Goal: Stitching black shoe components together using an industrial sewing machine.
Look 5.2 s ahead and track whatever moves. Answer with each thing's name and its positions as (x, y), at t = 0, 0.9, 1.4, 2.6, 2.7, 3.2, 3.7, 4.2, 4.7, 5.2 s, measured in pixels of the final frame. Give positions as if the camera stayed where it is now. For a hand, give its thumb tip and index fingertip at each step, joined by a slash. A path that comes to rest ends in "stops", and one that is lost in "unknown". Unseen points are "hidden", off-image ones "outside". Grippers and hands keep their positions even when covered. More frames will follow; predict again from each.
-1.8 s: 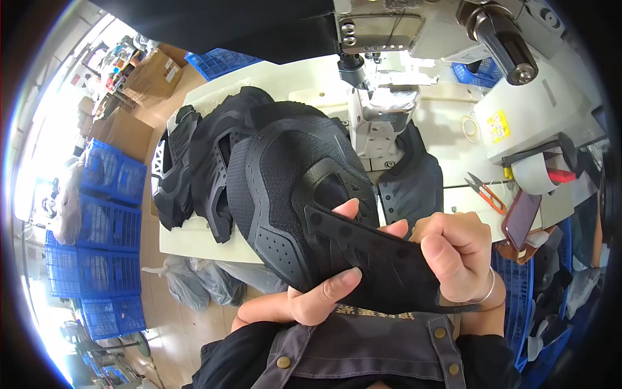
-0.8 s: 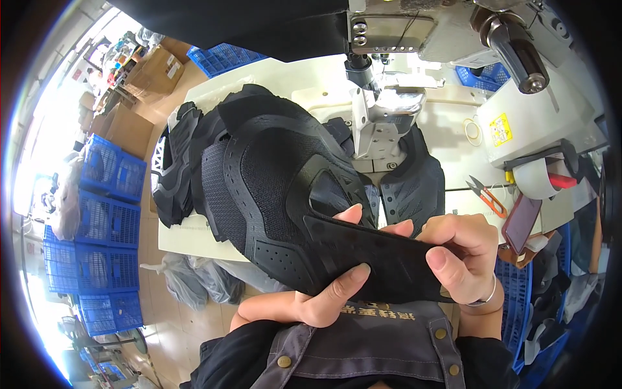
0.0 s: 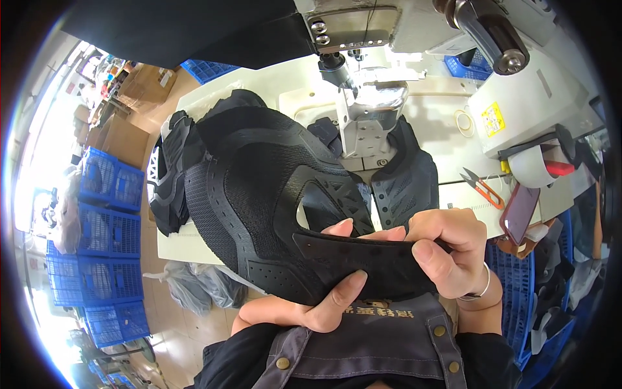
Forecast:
black shoe upper: (277, 209) (272, 200) (280, 203) (289, 209) (297, 210) (301, 213) (303, 213) (285, 214) (281, 216) (311, 208)
left hand: (363, 286)/(335, 214) (320, 259)/(296, 226) (300, 256)/(280, 212) (302, 253)/(268, 217) (314, 258)/(276, 219) (315, 254)/(280, 214) (340, 253)/(305, 194) (372, 272)/(339, 218) (364, 275)/(331, 214) (361, 261)/(337, 194)
right hand: (413, 247)/(416, 253) (398, 251)/(385, 241) (425, 162)/(423, 147) (401, 75)/(410, 45) (410, 70)/(422, 38) (415, 28)/(413, 10) (416, 50)/(427, 32) (398, 263)/(402, 250) (401, 264)/(395, 258) (413, 246)/(387, 255)

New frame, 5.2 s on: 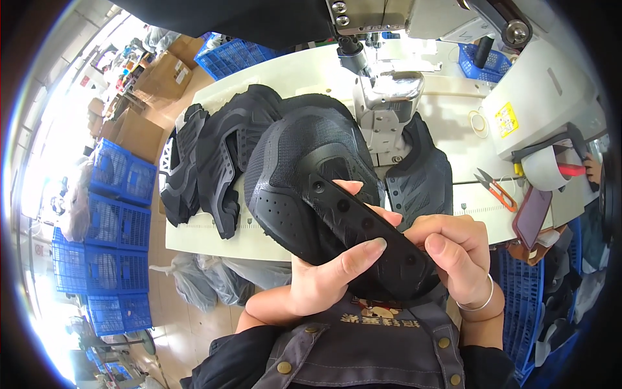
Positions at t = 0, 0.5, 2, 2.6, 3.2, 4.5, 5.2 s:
black shoe upper: (326, 194) (312, 191) (279, 198) (304, 166) (274, 213) (276, 196) (271, 155)
left hand: (375, 250)/(352, 181) (372, 248)/(355, 183) (216, 265)/(214, 234) (218, 251)/(239, 235) (315, 236)/(321, 206) (330, 230)/(297, 170) (254, 320)/(309, 306)
right hand: (429, 237)/(401, 246) (422, 251)/(401, 250) (415, 248)/(410, 238) (384, 274)/(388, 213) (445, 233)/(439, 212) (492, 200)/(497, 179) (417, 277)/(426, 186)

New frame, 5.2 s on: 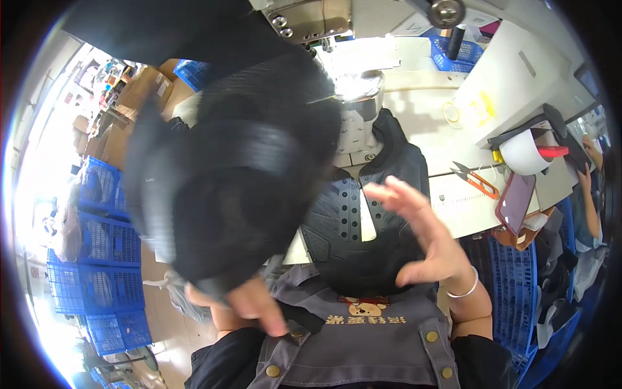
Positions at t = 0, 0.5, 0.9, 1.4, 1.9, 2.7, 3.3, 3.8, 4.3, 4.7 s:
black shoe upper: (238, 165) (438, 111) (420, 89) (453, 99) stops
stack of black shoe uppers: (223, 163) (223, 163) (223, 163) (223, 163) (229, 165) (239, 156) (244, 150) (179, 155) outside hidden
left hand: (232, 322)/(277, 305) (328, 206)/(320, 179) (333, 229)/(288, 193) (313, 215)/(281, 184) (219, 160)/(186, 145) (227, 141)/(208, 113) (231, 136)/(204, 106) (182, 150)/(117, 139) (275, 369)/(44, 313) (329, 215)/(318, 174)
right hand: (392, 272)/(394, 181) (472, 107)/(476, 88) (439, 96)/(436, 76) (410, 208)/(422, 184) (380, 221)/(373, 197) (235, 138)/(255, 111) (240, 121)/(262, 109) (177, 167)/(173, 127) (419, 372)/(472, 309) unknown

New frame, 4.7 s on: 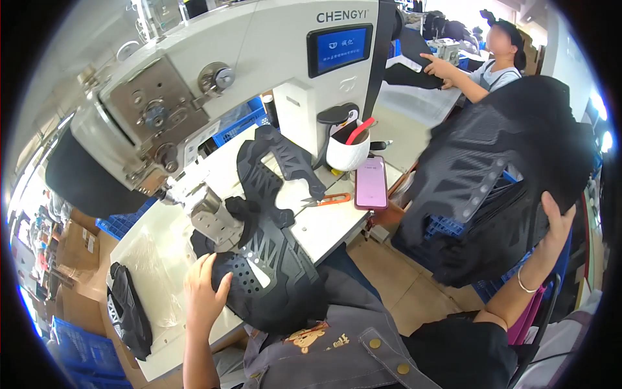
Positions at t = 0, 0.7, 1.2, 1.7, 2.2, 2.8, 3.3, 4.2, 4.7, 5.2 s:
black shoe upper: (264, 274) (264, 274) (264, 274) (264, 264) (261, 263) (248, 246) (244, 237) (242, 236) (241, 231) (235, 225)
stack of black shoe uppers: (496, 180) (418, 94) (411, 106) hidden hidden hidden hidden hidden hidden hidden
left hand: (231, 279)/(212, 257) (239, 286)/(198, 266) (221, 278)/(196, 270) (235, 284)/(248, 267) (206, 271)/(232, 244) (191, 245)/(204, 227) (185, 239)/(196, 224) (188, 238)/(194, 224) (199, 242)/(196, 236) (195, 236)/(190, 228)
right hand: (547, 194)/(553, 169) (437, 111)/(445, 119) (415, 105)/(419, 119) (322, 241)/(318, 242) (284, 233)/(269, 243) (264, 214)/(252, 209) (256, 199)/(245, 196) (259, 203)/(255, 195) (258, 199)/(255, 193) (254, 195)/(250, 190)

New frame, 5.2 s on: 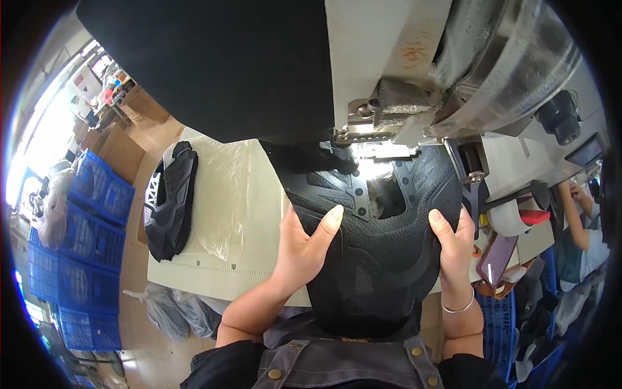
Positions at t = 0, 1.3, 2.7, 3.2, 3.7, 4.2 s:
black shoe upper: (374, 209) (377, 197) (362, 201) (362, 203) (362, 201) (361, 198)
left hand: (337, 210)/(333, 193) (331, 153)/(332, 141) (358, 214)/(369, 202) (348, 210)/(350, 195) (351, 192)/(346, 176) (351, 184)/(349, 170)
right hand: (436, 212)/(433, 199) (429, 173)/(425, 164) (449, 234)/(439, 225) (432, 153)/(421, 154) (415, 152)/(411, 164) (408, 154)/(402, 146)

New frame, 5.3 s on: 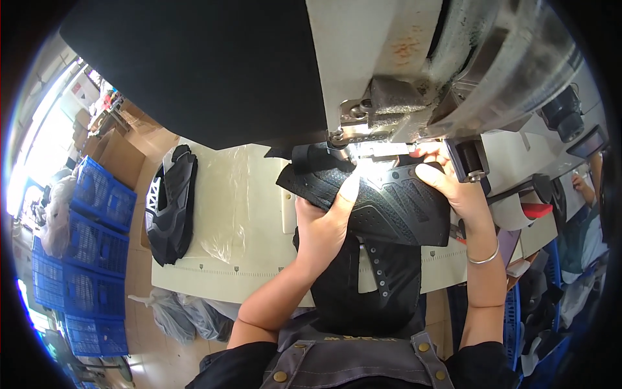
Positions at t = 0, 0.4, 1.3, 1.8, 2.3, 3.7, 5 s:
black shoe upper: (374, 199) (375, 198) (383, 206) (368, 215) (363, 213) (380, 220) (365, 180)
left hand: (354, 184)/(346, 163) (350, 172)/(351, 166) (342, 162)/(340, 159) (338, 187)/(344, 185) (362, 215)/(370, 226) (330, 231)/(326, 221) (317, 159)/(311, 154)
right hand: (421, 172)/(417, 162) (421, 174)/(417, 167) (422, 187)/(414, 175) (414, 213)/(405, 196) (416, 164)/(417, 137) (444, 239)/(446, 210) (442, 174)/(435, 164)

